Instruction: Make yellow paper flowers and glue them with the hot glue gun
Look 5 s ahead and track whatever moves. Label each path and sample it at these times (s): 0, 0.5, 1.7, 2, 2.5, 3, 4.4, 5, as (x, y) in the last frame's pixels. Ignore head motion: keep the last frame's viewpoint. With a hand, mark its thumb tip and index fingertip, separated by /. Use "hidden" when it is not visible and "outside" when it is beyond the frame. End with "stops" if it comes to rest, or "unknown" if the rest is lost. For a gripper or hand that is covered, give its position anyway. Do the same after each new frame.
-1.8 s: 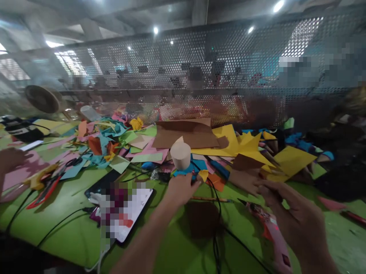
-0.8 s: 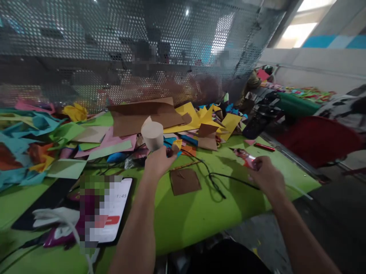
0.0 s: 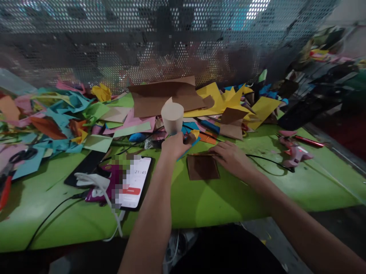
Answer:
small brown paper square: (203, 167) (204, 166) (179, 269) (215, 177) stops
pencil: (205, 154) (235, 139) (205, 166) (216, 149) (211, 153) (214, 154) (218, 154) (218, 154)
left hand: (190, 144)/(183, 141) (200, 159)/(195, 155) (144, 262)/(149, 253) (206, 171)/(201, 174) (158, 151)/(161, 139) (164, 145)/(166, 143) (177, 141)/(177, 137) (135, 139)/(136, 132)
right hand: (213, 154)/(208, 153) (235, 140)/(232, 138) (217, 171)/(215, 172) (222, 150)/(221, 152) (223, 154)/(219, 154) (225, 156)/(219, 150) (213, 142)/(208, 136) (211, 146)/(206, 139)

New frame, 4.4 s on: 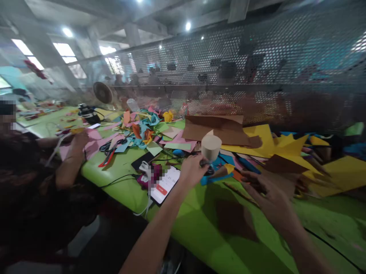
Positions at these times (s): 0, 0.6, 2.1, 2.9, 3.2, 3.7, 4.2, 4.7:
bag of blue clay: (178, 153) hidden (232, 181) (236, 181) stops
left hand: (208, 167)/(209, 164) (176, 154)/(179, 148) (227, 185)/(235, 181) (234, 184)/(237, 179) (235, 184)/(236, 179) (234, 183)/(235, 180) (235, 179)/(236, 178) (238, 178)/(234, 182)
right hand: (241, 182)/(240, 175) (240, 185)/(237, 177) (245, 183)/(244, 184) (252, 180)/(251, 182) (246, 184)/(244, 181) (241, 185)/(244, 181) (241, 184)/(240, 179) (241, 184)/(238, 181)

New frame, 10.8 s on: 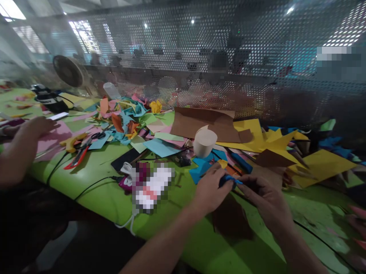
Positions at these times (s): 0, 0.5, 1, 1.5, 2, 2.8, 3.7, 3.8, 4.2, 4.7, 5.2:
bag of blue clay: (230, 181) (231, 180) (212, 169) (197, 170) (190, 171) stops
small piece of blue clay: (240, 183) (243, 181) (250, 179) (245, 182) (234, 185) hidden hidden hidden hidden hidden hidden
left hand: (232, 180)/(232, 180) (230, 179)/(231, 181) (214, 171)/(210, 168) (216, 167)/(217, 169) (239, 188)/(236, 188) (226, 169)/(229, 174) (231, 171)/(225, 177) (230, 171)/(228, 176) (230, 173)/(231, 172) (233, 173)/(226, 178) (228, 167)/(226, 175)
right hand: (237, 184)/(238, 180) (240, 181)/(241, 182) (254, 180)/(254, 181) (242, 184)/(243, 181) (238, 190)/(235, 187) (241, 185)/(242, 178) unknown

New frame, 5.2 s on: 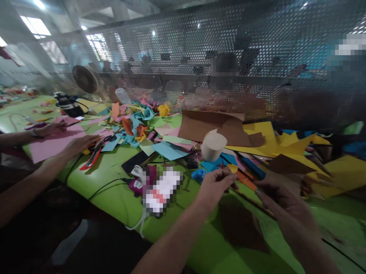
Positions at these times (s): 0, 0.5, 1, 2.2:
left hand: (240, 173)/(237, 181) (244, 178)/(231, 178) (235, 170)/(233, 181) (257, 208)/(256, 193)
right hand: (255, 191)/(255, 184) (256, 190)/(255, 184) (256, 188)/(254, 184) (278, 194)/(266, 178)

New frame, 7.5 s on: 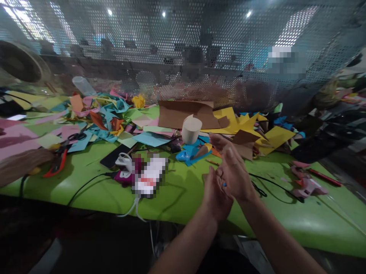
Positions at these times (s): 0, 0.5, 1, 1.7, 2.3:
small piece of blue clay: (225, 184) (226, 187) (221, 184) (219, 173) (239, 140)
left hand: (212, 165)/(230, 161) (210, 162)/(229, 158) (212, 162)/(231, 159) (204, 151)/(220, 149) (207, 155)/(202, 148)

